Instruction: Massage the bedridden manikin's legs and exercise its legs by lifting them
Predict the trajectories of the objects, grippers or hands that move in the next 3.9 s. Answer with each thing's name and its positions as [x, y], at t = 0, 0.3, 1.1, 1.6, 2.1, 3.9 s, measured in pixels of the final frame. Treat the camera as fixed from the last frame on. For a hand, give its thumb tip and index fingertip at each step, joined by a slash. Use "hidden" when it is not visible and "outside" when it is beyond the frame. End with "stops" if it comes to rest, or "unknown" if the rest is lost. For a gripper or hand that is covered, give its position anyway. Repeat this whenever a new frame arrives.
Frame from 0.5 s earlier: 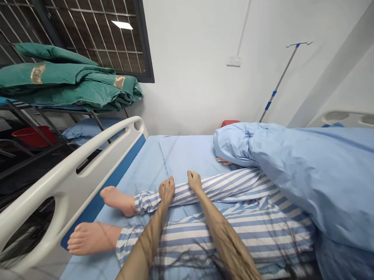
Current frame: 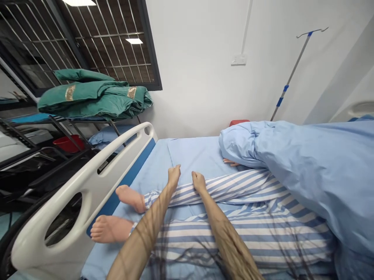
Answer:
right hand: [193, 172]/[195, 180] [194, 171]/[195, 180] [203, 160]/[206, 168] [204, 172]/[204, 176] [207, 169]/[204, 176] [222, 168]/[220, 173]

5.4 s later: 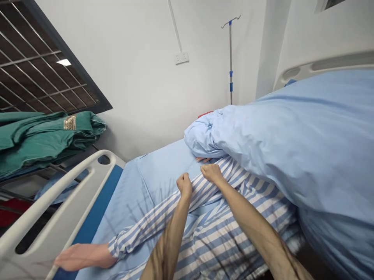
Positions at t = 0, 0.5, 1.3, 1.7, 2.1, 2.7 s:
left hand: [184, 174]/[186, 180] [194, 170]/[197, 176] [195, 171]/[199, 176] [182, 177]/[182, 184] unknown
right hand: [200, 167]/[202, 170] [201, 166]/[203, 169] [204, 160]/[206, 163] [206, 162]/[208, 165] [206, 163]/[208, 166] [167, 189]/[171, 193]

